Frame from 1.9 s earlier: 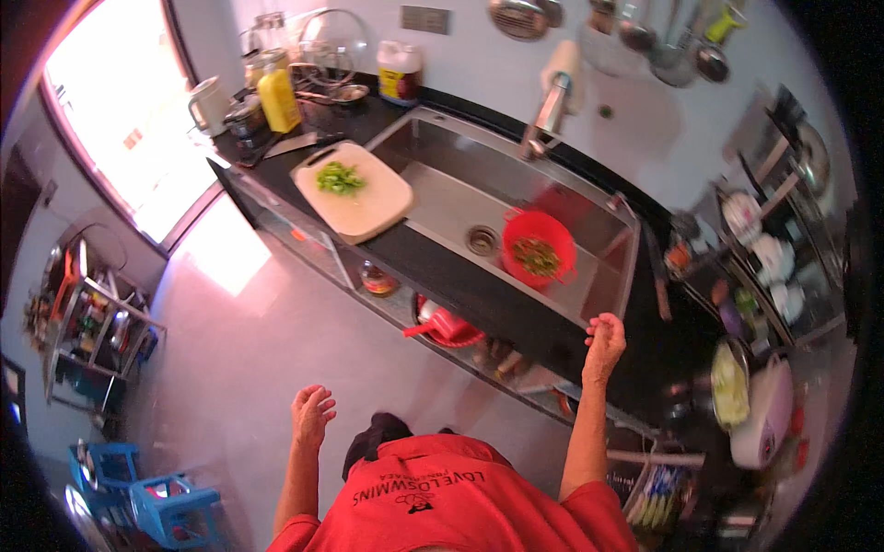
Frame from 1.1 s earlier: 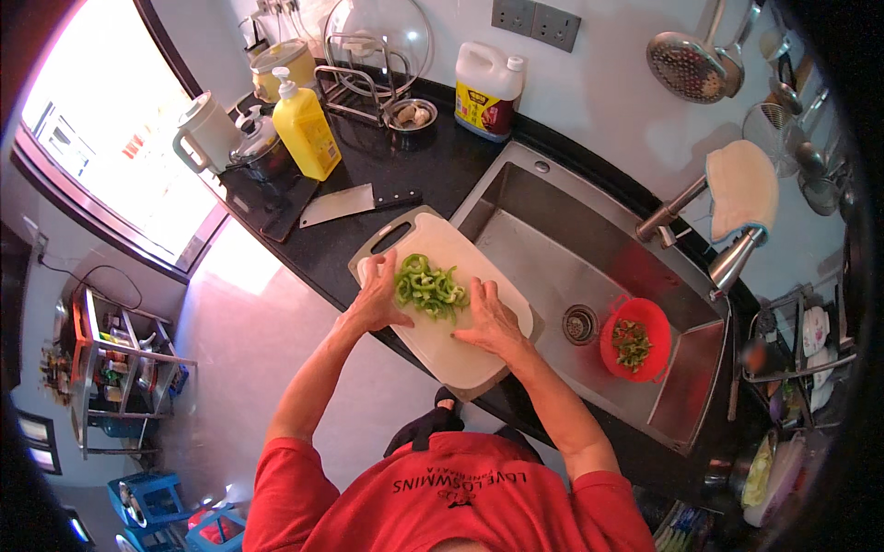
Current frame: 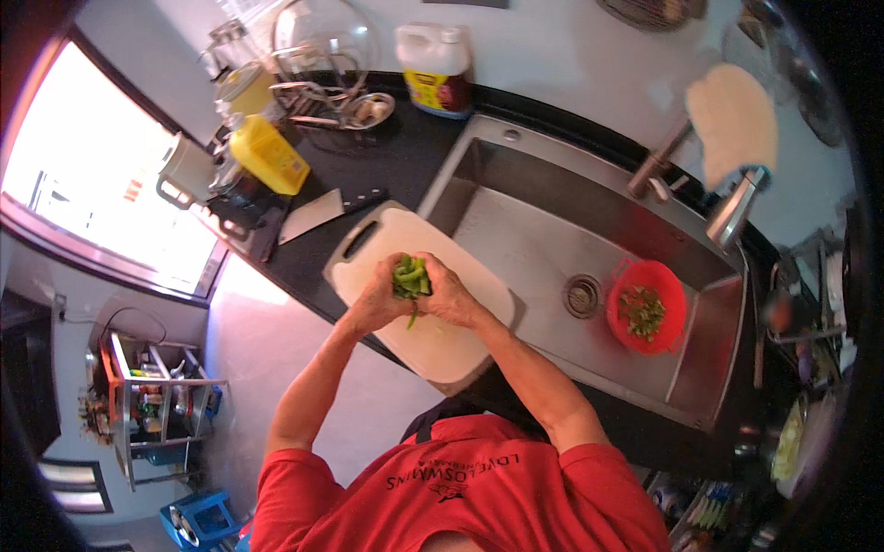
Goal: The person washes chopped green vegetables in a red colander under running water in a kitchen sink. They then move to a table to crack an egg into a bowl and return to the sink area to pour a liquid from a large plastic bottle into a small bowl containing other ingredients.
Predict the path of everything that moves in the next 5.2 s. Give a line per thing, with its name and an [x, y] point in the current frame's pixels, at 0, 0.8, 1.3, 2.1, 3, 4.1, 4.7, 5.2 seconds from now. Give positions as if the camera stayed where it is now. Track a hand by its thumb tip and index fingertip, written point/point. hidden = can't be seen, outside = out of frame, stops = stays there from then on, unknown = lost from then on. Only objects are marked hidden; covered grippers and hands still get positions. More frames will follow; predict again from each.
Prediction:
white cutting board with grey edges: [421, 301] [421, 301] [421, 301] [424, 296] [362, 219] [250, 324] [461, 277] [632, 284]
red plastic colander: [646, 306] [646, 306] [646, 306] [646, 306] [640, 301] [439, 157] [395, 133] [395, 133]
chopped green peppers: [410, 277] [653, 298] [639, 306] [639, 306] [634, 304] [446, 165] [406, 136] [406, 136]
left hand: [415, 307]/[405, 258] [645, 321]/[640, 275] [612, 297]/[614, 286] [340, 255]/[333, 243] [264, 310]/[264, 271] [216, 437]/[198, 404] [355, 324]/[369, 289] [571, 297]/[584, 279]
right hand: [413, 300]/[412, 258] [656, 314]/[664, 280] [641, 301]/[641, 288] [505, 302]/[503, 295] [650, 331]/[645, 340] [479, 180]/[472, 184] [618, 275]/[613, 273] [677, 188]/[670, 169]

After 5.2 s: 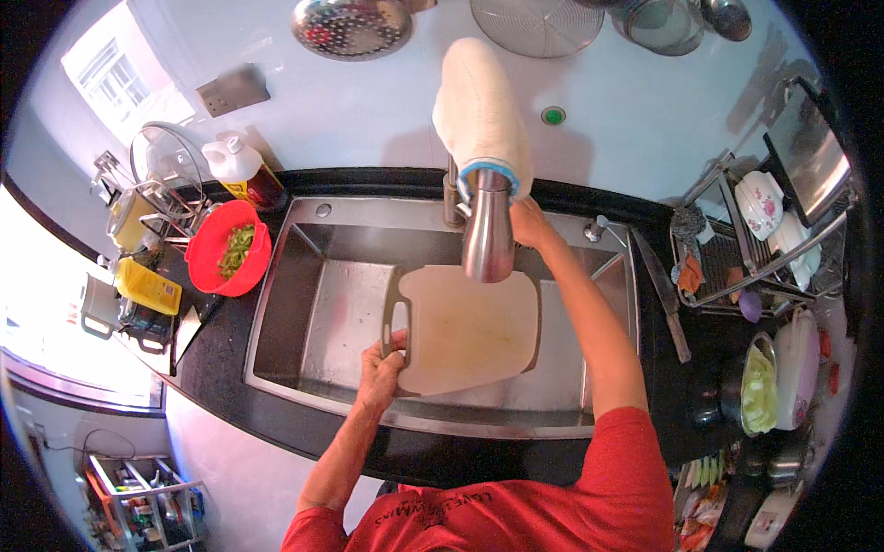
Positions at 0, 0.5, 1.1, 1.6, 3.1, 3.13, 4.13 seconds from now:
white cutting board with grey edges: [463, 328] [497, 348] [488, 328] [509, 335] [496, 338] [493, 339] [437, 338]
left hand: [400, 358]/[413, 336] [443, 389]/[447, 363] [454, 364]/[450, 342] [456, 371]/[462, 349] [436, 332]/[442, 334] [435, 335]/[440, 335] [395, 358]/[395, 354]
right hand: [501, 205]/[489, 188] [516, 224]/[507, 199] [524, 384]/[523, 353] [461, 333]/[463, 294] [561, 334]/[570, 336] [551, 335]/[562, 334] [489, 230]/[493, 218]

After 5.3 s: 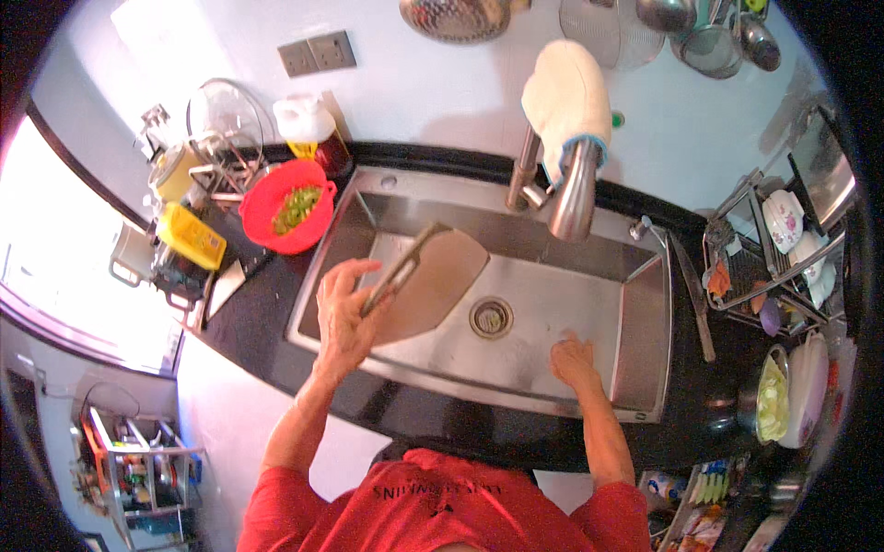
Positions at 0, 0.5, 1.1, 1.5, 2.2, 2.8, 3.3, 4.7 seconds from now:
white cutting board with grey edges: [421, 283] [406, 291] [436, 270] [435, 165] outside outside outside hidden
red plastic colander: [289, 206] [289, 206] [289, 206] [289, 206] [289, 206] [289, 206] [289, 204] [367, 314]
chopped green peppers: [296, 210] [296, 210] [296, 210] [296, 210] [296, 210] [296, 210] [296, 213] [355, 337]
left hand: [390, 300]/[388, 290] [331, 306]/[339, 291] [356, 257]/[356, 241] [322, 230]/[320, 207] [325, 284]/[333, 283] [294, 287]/[300, 284] [292, 235]/[304, 239] [327, 347]/[347, 319]
right hand: [553, 363]/[551, 341] [456, 294]/[458, 278] [490, 303]/[496, 293] [487, 207]/[497, 198] outside outside outside [371, 329]/[367, 312]

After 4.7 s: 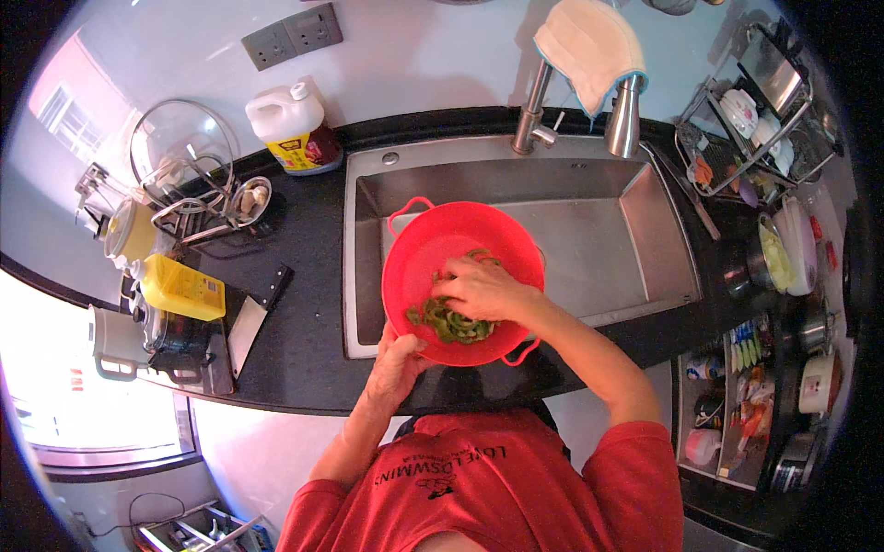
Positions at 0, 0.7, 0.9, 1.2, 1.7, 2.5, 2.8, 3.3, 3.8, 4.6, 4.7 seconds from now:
red plastic colander: [463, 283] [537, 269] [557, 262] [572, 249] [567, 220] [597, 221] [600, 223] [594, 221] [587, 220] [584, 222] [594, 225]
chopped green peppers: [453, 315] [539, 285] [560, 278] [580, 258] [578, 226] [595, 234] [592, 243] [582, 239] [580, 230] [584, 220] [588, 226]
left hand: [423, 340]/[423, 304] [482, 323]/[474, 294] [510, 314]/[500, 290] [528, 302]/[521, 284] [540, 277]/[530, 260] [567, 274]/[548, 259] [567, 276]/[553, 258] [553, 269]/[545, 252] [545, 261]/[540, 247] [538, 258]/[535, 248] [548, 259]/[544, 249]
right hand: [449, 305]/[436, 290] [533, 282]/[522, 258] [557, 271]/[549, 249] [598, 215]/[593, 205] [566, 142]/[559, 128] [590, 243]/[577, 218] [567, 256]/[551, 234] [568, 249]/[550, 229] [572, 268]/[552, 239] [572, 267]/[552, 244] [561, 274]/[545, 262]

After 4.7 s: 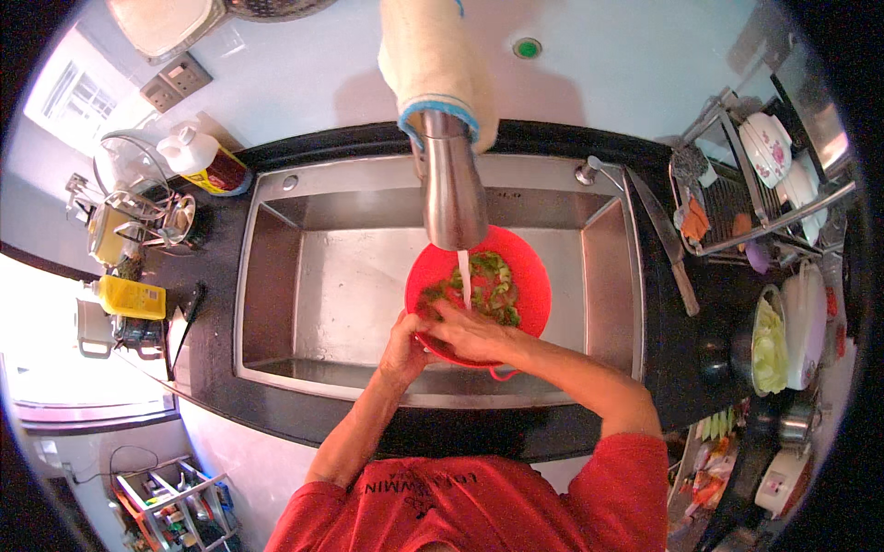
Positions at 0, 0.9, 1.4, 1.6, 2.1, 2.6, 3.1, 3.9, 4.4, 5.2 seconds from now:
red plastic colander: [477, 295] [477, 304] [471, 304] [460, 301] [463, 302] [461, 302] [449, 303] [437, 287] [440, 293] [436, 304]
chopped green peppers: [477, 291] [467, 309] [462, 320] [456, 312] [458, 310] [438, 318] [445, 313] [428, 295] [434, 292] [446, 320]
left hand: [420, 322]/[433, 301] [419, 328]/[437, 305] [413, 323]/[434, 305] [405, 318]/[429, 302] [408, 314]/[433, 298] [408, 319]/[429, 304] [397, 328]/[419, 305] [388, 320]/[407, 299] [388, 322]/[405, 300] [380, 330]/[400, 305]
right hand: [451, 331]/[431, 317] [446, 321]/[427, 301] [463, 314]/[441, 298] [475, 347]/[459, 333] [459, 338]/[432, 323] [437, 329]/[433, 306] [494, 183]/[495, 167] [449, 322]/[449, 322] [447, 335]/[420, 320] [424, 336]/[413, 323]

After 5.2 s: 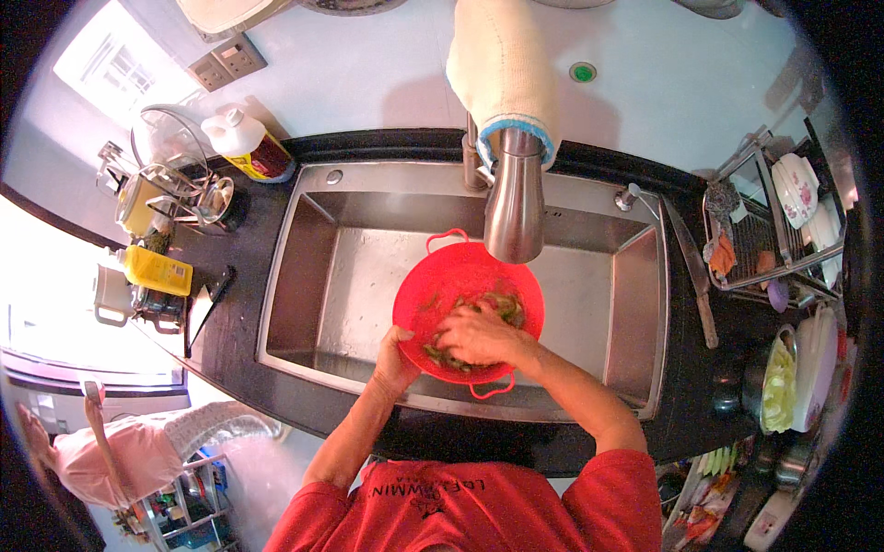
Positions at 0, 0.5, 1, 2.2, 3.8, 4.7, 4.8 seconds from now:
red plastic colander: [468, 312] [463, 309] [465, 311] [448, 315] [431, 312] [421, 313] [421, 314]
chopped green peppers: [477, 328] [456, 311] [447, 317] [446, 333] [417, 330] [413, 335] [412, 336]
left hand: [411, 332]/[432, 309] [410, 336]/[429, 312] [411, 337]/[428, 313] [389, 341]/[405, 311] [385, 338]/[370, 303] [407, 358]/[354, 306] [407, 359]/[354, 308]
right hand: [453, 342]/[443, 328] [435, 331]/[429, 307] [439, 330]/[418, 301] [416, 313]/[412, 299] [411, 316]/[423, 297] [405, 301]/[404, 288] [404, 302]/[403, 288]

